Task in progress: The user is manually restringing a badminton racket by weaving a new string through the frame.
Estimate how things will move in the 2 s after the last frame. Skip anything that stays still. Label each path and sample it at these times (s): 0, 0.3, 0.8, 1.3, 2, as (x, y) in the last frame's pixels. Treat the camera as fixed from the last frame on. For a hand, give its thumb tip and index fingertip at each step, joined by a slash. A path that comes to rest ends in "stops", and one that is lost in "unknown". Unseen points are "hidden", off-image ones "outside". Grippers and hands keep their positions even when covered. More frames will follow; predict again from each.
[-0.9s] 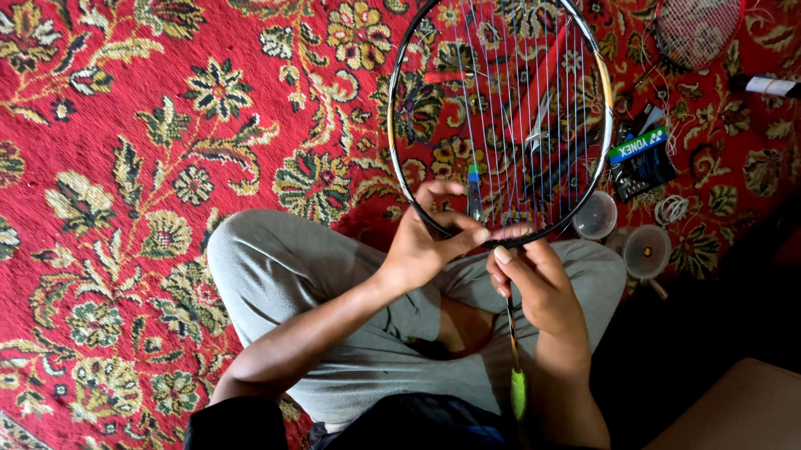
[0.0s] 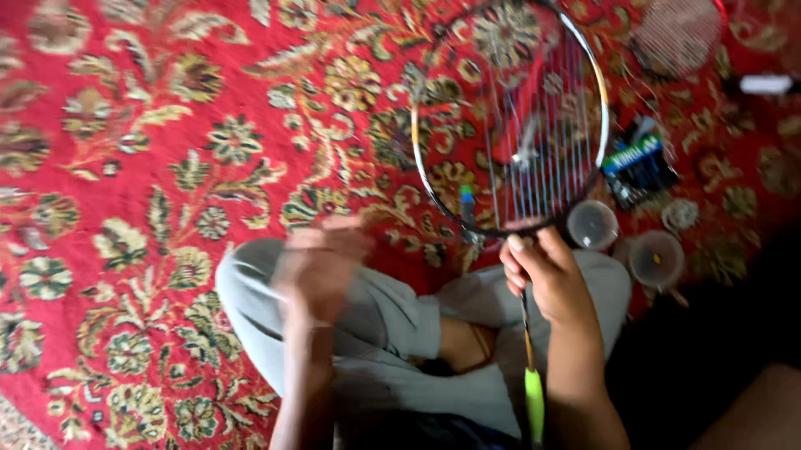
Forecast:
badminton racket with neon green grip: (516, 162) (503, 171) (551, 165) (525, 164) (515, 168)
thin purple-blue racket string: (493, 188) (488, 201) (524, 193) (508, 197) (499, 199)
left hand: (329, 236)/(345, 234) (433, 246)/(433, 240) (371, 242)/(371, 246) (471, 251)/(478, 247) (474, 256)/(478, 256)
right hand: (516, 241)/(510, 222) (507, 246)/(500, 228) (544, 237)/(534, 219) (522, 240)/(514, 231) (516, 247)/(507, 238)

